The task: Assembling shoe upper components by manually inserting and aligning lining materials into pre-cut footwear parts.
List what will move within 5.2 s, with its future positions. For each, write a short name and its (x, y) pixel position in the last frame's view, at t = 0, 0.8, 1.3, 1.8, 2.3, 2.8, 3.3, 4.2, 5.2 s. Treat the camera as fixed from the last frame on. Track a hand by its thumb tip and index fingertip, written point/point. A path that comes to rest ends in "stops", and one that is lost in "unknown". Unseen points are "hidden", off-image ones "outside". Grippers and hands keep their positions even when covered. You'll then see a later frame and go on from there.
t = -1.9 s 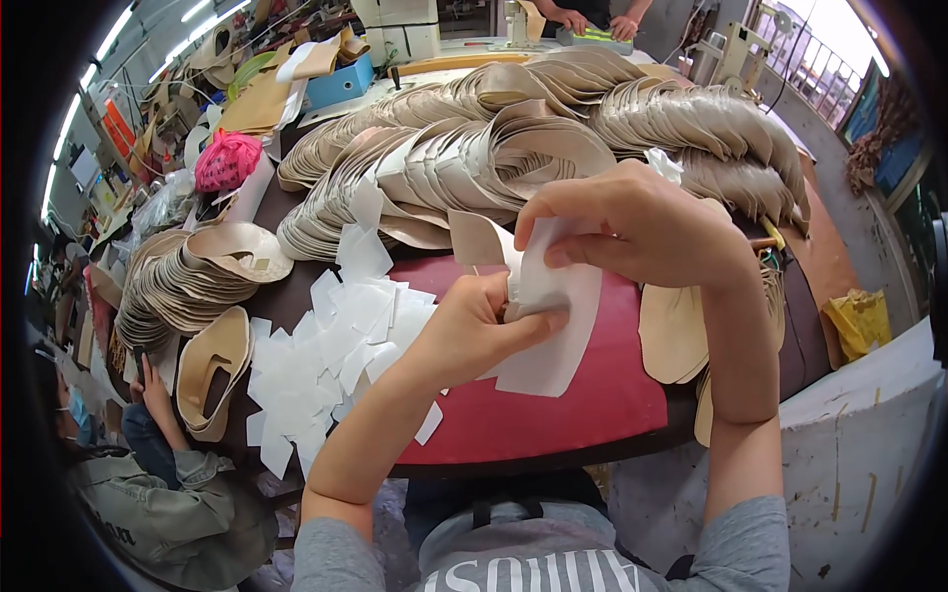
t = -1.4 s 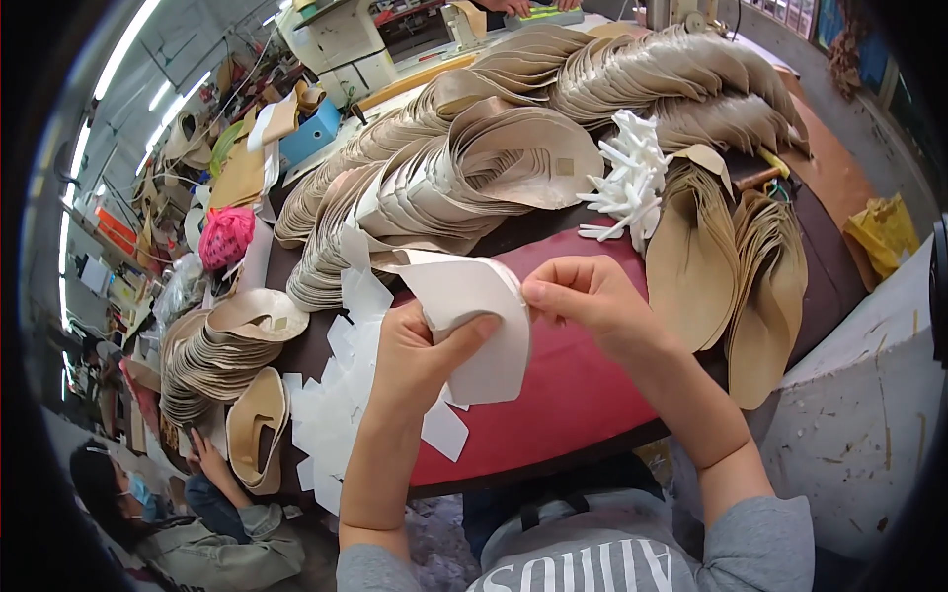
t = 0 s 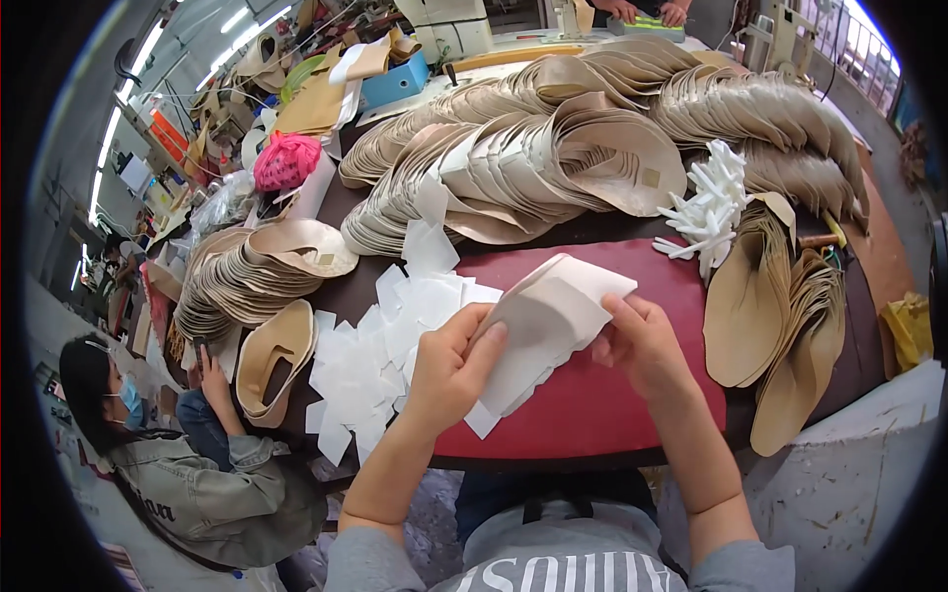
cream patterned shoe upper: (548, 323) (511, 359) (521, 366) (535, 367) (635, 295) (659, 298) stops
white foam strip: hidden hidden hidden hidden hidden (693, 231) (668, 252) (664, 333) (654, 305)
left hand: (499, 330)/(503, 321) (485, 363)/(491, 347) (549, 357)/(598, 348) (601, 329)/(602, 314) (595, 366)/(612, 344) (608, 309)/(616, 294) (672, 235)/(675, 222) (635, 324)/(644, 310) (641, 325)/(648, 312)
right hand: (598, 316)/(595, 327) (548, 366)/(551, 374) (594, 339)/(583, 331) (638, 327)/(627, 332) (694, 232)/(692, 223) (697, 244)/(693, 243) (720, 247)/(720, 229) (680, 327)/(686, 308) (665, 315)/(675, 301)

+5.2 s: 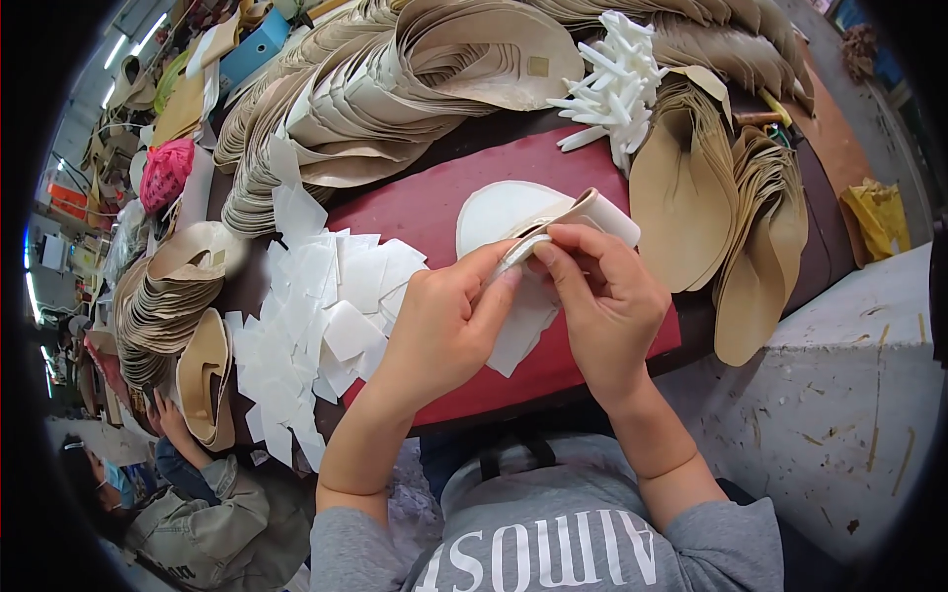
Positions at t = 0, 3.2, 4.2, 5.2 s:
cream patterned shoe upper: (526, 237) (532, 245) (539, 255) (468, 256)
tan shoe lining: (681, 200) (496, 346) (503, 348) (506, 312)
left hand: (507, 287)/(521, 259) (474, 343)/(445, 302) (473, 349)/(451, 328) (554, 374)/(546, 330)
right hand: (545, 263)/(554, 239) (564, 321)/(560, 290) (557, 334)/(555, 314) (565, 273)/(557, 263)

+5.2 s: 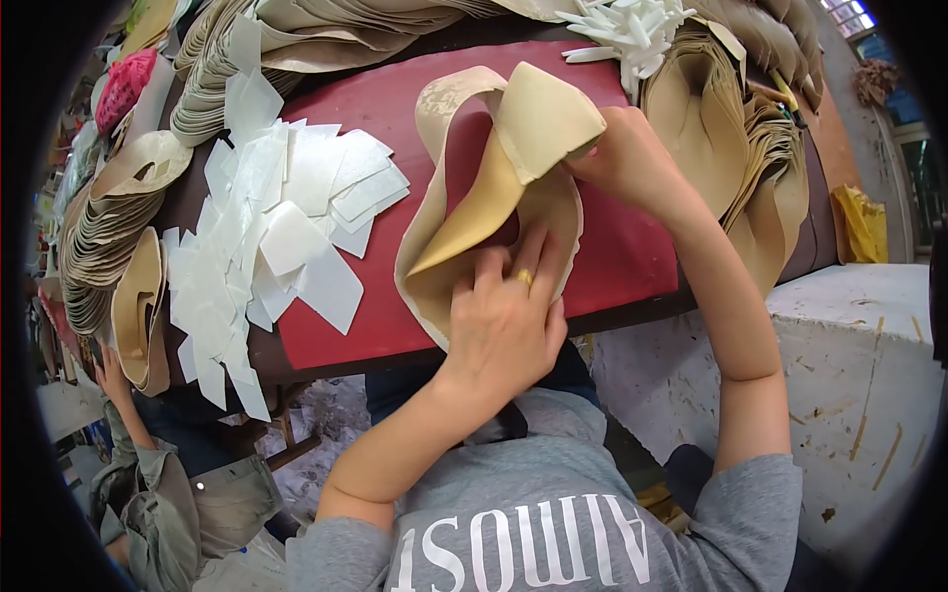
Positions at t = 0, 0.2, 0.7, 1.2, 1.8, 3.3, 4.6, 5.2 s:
cream patterned shoe upper: (452, 126) (423, 180) (500, 152) (474, 115) (508, 143) (615, 148) (378, 226) (379, 188)
tan shoe lining: (496, 200) (483, 201) (467, 242) (491, 192) (567, 105) (693, 141) (452, 264) (461, 214)
left hand: (553, 293)/(549, 230) (549, 273)/(551, 216) (551, 264)/(556, 210) (563, 242)/(556, 216) (582, 203)/(573, 164) (585, 203)/(586, 188) (393, 341)/(360, 286) (408, 279)/(396, 231)
right hand: (580, 159)/(570, 146) (560, 159)/(544, 144) (604, 171)/(595, 155) (621, 156)/(619, 148) (642, 144)/(634, 127) (649, 176)/(657, 166) (521, 319)/(474, 294) (499, 220)/(475, 199)

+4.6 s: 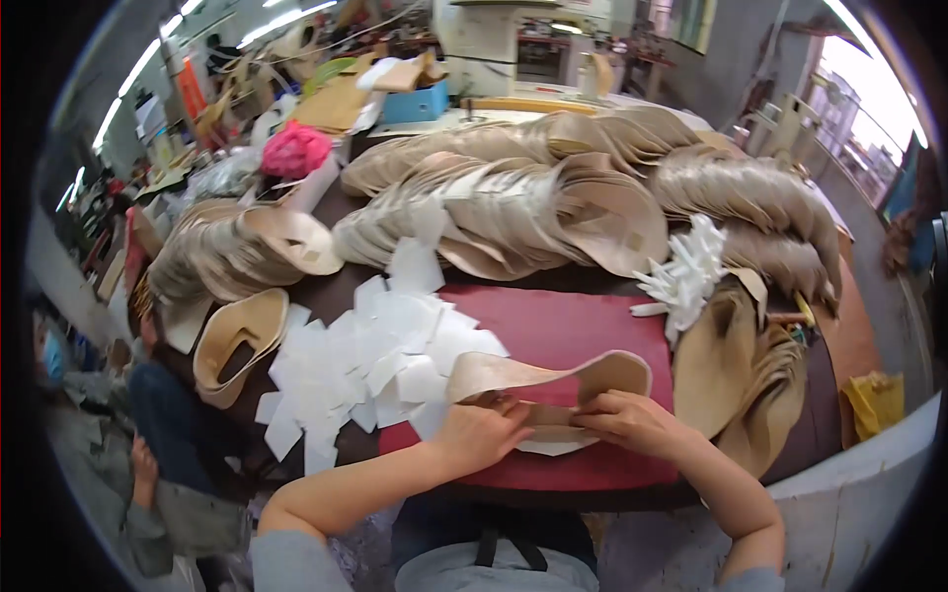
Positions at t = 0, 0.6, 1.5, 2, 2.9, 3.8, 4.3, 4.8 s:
cream patterned shoe upper: (541, 382) (528, 362) (558, 356) (618, 327) (632, 344) (618, 310) (626, 326) (642, 399)
tan shoe lining: (570, 407) (568, 389) (597, 375) (630, 338) (629, 389) (639, 316) (628, 289) (640, 407)
left hand: (528, 434)/(522, 405) (526, 413)/(532, 387) (531, 409)/(552, 386) (590, 379)/(611, 367) (574, 387)/(566, 378) (596, 332)/(603, 324) (602, 402)/(614, 389) (572, 428)/(588, 416)
right hand: (591, 436)/(576, 421) (585, 396)/(578, 384) (587, 429)/(598, 388) (662, 354)/(658, 337) (688, 321)/(683, 312) (629, 352)/(621, 354) (649, 395)/(646, 370) (644, 436)/(641, 414)

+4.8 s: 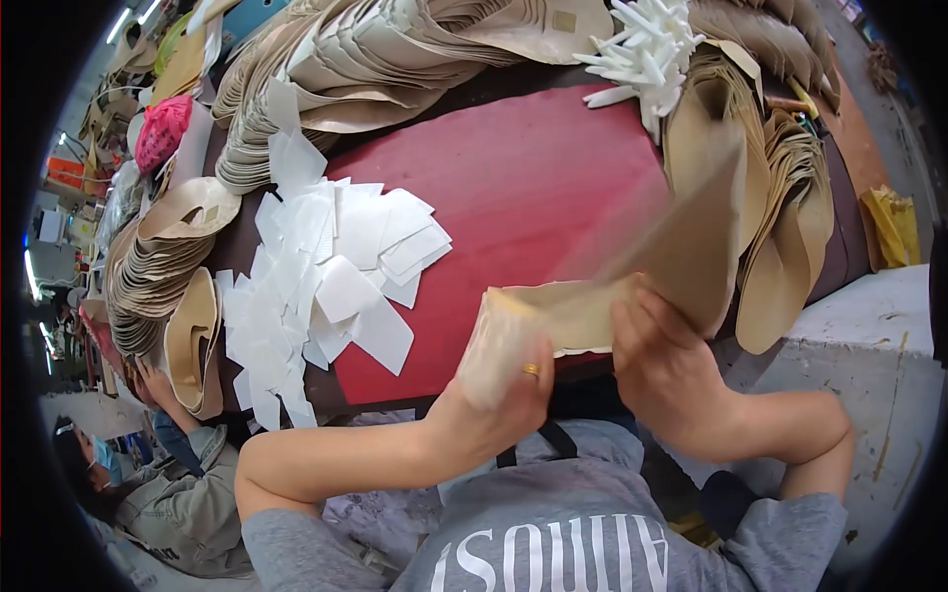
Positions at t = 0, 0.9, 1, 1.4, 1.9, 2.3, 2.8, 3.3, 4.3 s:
cream patterned shoe upper: (622, 281) (551, 188) (576, 175) (386, 186) (317, 246) (300, 252) (287, 278) (236, 237) (252, 345)
tan shoe lining: (622, 296) (554, 181) (578, 162) (433, 118) (323, 243) (303, 246) (297, 263) (321, 390) (276, 412)
left hand: (514, 360)/(534, 335) (523, 330)/(531, 311) (530, 326)/(542, 307) (407, 273)/(437, 279) (306, 353)/(315, 348) (300, 357)/(307, 346) (304, 363)/(316, 338) (238, 385)/(255, 389) (209, 416)/(229, 410)
right hand: (640, 343)/(626, 308) (597, 331)/(582, 305) (603, 324)/(588, 302) (538, 303)/(557, 263) (378, 413)/(371, 396) (360, 415)/(356, 402) (345, 422)/(350, 404) (379, 477)/(367, 430) (388, 429)/(379, 425)

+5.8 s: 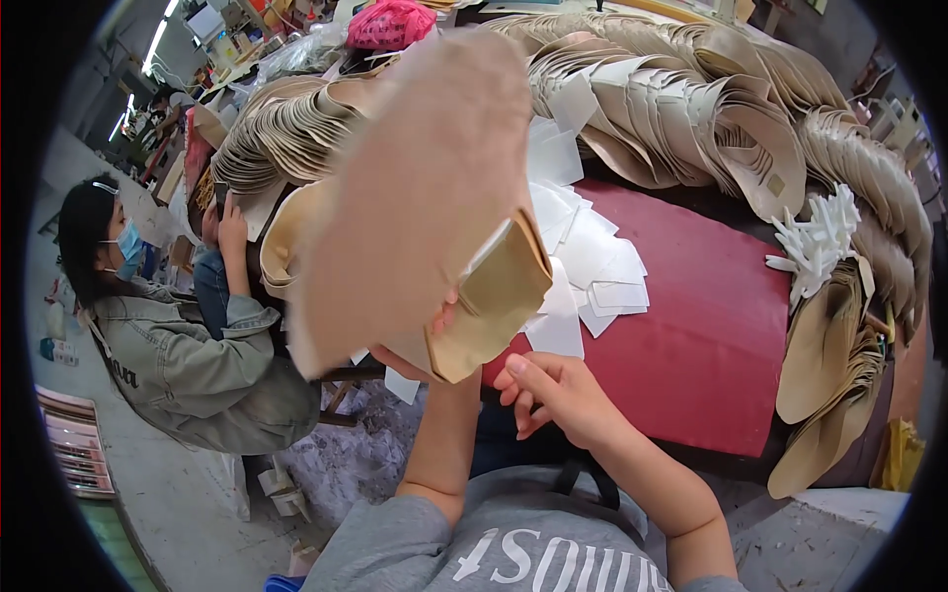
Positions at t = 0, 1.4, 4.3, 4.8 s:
cream patterned shoe upper: (415, 207) (290, 258) (354, 170) (354, 170)
tan shoe lining: (489, 303) (300, 233) (348, 167) (348, 167)
left hand: (351, 331)/(414, 340) (272, 318)/(262, 298) (622, 309)/(655, 279) (726, 273)/(752, 256)
right hand: (504, 364)/(499, 384) (591, 427)/(572, 433) (758, 162)/(766, 145) (898, 270)/(893, 269)

